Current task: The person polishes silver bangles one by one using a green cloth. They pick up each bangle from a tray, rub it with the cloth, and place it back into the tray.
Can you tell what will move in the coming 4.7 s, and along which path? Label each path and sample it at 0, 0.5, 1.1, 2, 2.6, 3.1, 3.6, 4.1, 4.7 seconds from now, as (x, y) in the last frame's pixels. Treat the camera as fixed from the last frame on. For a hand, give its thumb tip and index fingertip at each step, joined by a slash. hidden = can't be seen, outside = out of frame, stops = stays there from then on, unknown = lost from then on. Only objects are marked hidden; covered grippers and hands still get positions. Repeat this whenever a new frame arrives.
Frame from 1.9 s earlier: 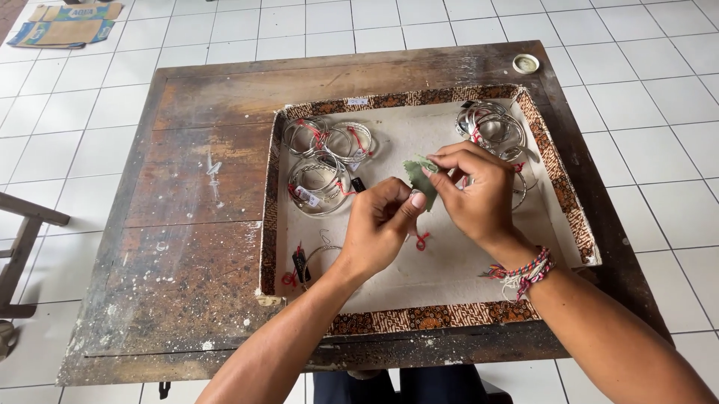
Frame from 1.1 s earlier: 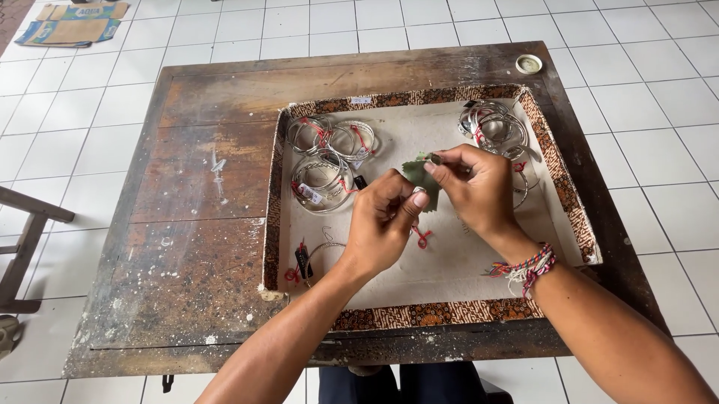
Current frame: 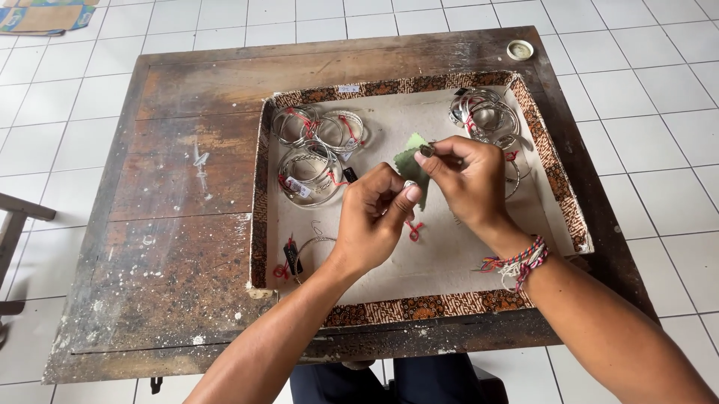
green polishing cloth: (412, 163) (428, 181) (429, 190) (435, 134) (421, 153) (417, 168) stops
silver cuff bangle with dark stone: (411, 183) (409, 174) (410, 177) (415, 168) (412, 166) (417, 186) (417, 189) (414, 183) (412, 183)
left hand: (419, 184)/(412, 202) (404, 179)/(405, 202) (397, 178)/(402, 200) (405, 180)/(407, 197) (411, 180)/(409, 198) (423, 190)/(416, 207) (423, 190)/(413, 214) (419, 185)/(412, 206) (418, 184)/(412, 206)
right hand: (421, 154)/(423, 154) (435, 159)/(425, 147) (436, 173)/(429, 155) (464, 143)/(443, 117) (431, 162)/(428, 135) (421, 157)/(426, 159) (418, 153)/(423, 158) (430, 148)/(430, 155) (423, 154)/(427, 152)

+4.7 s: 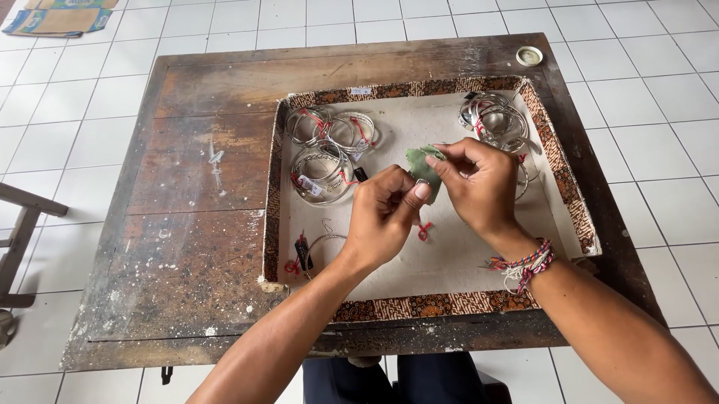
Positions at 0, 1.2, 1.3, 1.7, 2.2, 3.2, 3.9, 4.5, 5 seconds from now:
green polishing cloth: (424, 166) (431, 151) (433, 152) (437, 177) (444, 204) (436, 207) (442, 212) stops
silver cuff bangle with dark stone: (422, 182) (411, 160) (413, 159) (413, 185) (409, 195) (411, 196) (423, 194) stops
left hand: (428, 184)/(422, 205) (409, 168)/(412, 188) (406, 165)/(412, 187) (409, 172)/(409, 193) (387, 161)/(400, 181) (391, 161)/(408, 177) (419, 177)/(429, 188) (421, 182)/(429, 191) (397, 172)/(413, 183)
right hand: (433, 155)/(437, 153) (465, 151)/(441, 138) (462, 147)/(443, 138) (451, 168)/(443, 160) (439, 202)/(436, 204) (451, 186)/(438, 193) (444, 187)/(451, 204) (439, 190)/(451, 210) (442, 191)/(445, 211)

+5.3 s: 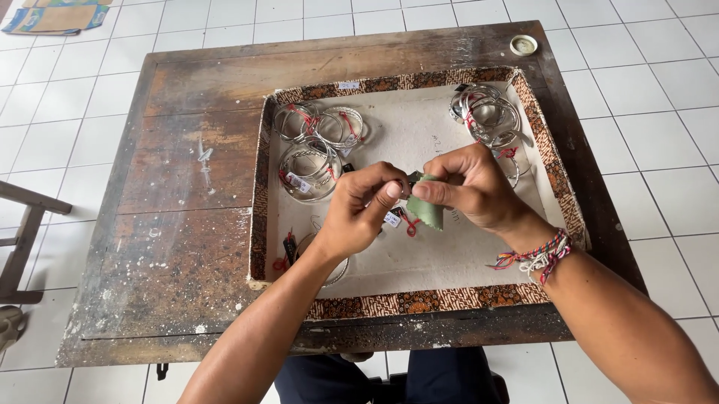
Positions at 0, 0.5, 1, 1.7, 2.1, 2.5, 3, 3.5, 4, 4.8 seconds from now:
green polishing cloth: (426, 204) (444, 205) (421, 204) (423, 204) (435, 206) (420, 200) (430, 177) (457, 129) (427, 170) (404, 166)
left hand: (402, 183)/(411, 191) (382, 174)/(395, 185) (400, 178)/(413, 187) (397, 180)/(408, 191) (385, 172)/(397, 185) (401, 178)/(399, 195) (386, 163)/(404, 184) (368, 162)/(378, 194) (382, 161)/(401, 181) (413, 184)/(415, 191)
right hand: (414, 192)/(432, 211) (454, 185)/(421, 182) (425, 191)/(437, 197) (427, 185)/(435, 199) (433, 190)/(423, 194) (412, 195)/(420, 191) (428, 162)/(420, 152) (488, 108)/(453, 103) (414, 169)/(413, 156) (405, 181)/(394, 154)

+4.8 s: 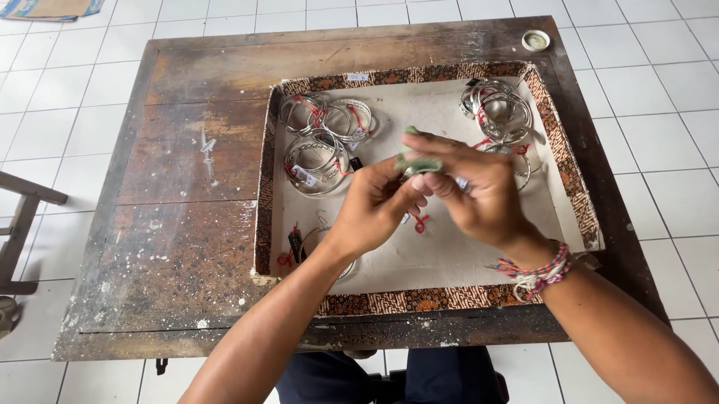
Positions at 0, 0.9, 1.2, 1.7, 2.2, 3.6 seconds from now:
green polishing cloth: (418, 160) (406, 154) (409, 178) (433, 171) (442, 201) (457, 197)
silver cuff bangle with dark stone: (413, 176) (413, 174) (417, 178) (424, 185) (412, 191) (422, 194)
left hand: (425, 180)/(426, 187) (419, 179)/(420, 179) (410, 175)/(408, 186) (433, 196)/(424, 187) (421, 202)/(420, 198) (432, 209)/(427, 209)
right hand: (419, 176)/(408, 148) (420, 184)/(404, 147) (422, 192)/(399, 163) (439, 159)/(425, 151) (425, 187)/(432, 186) (441, 178)/(444, 186)

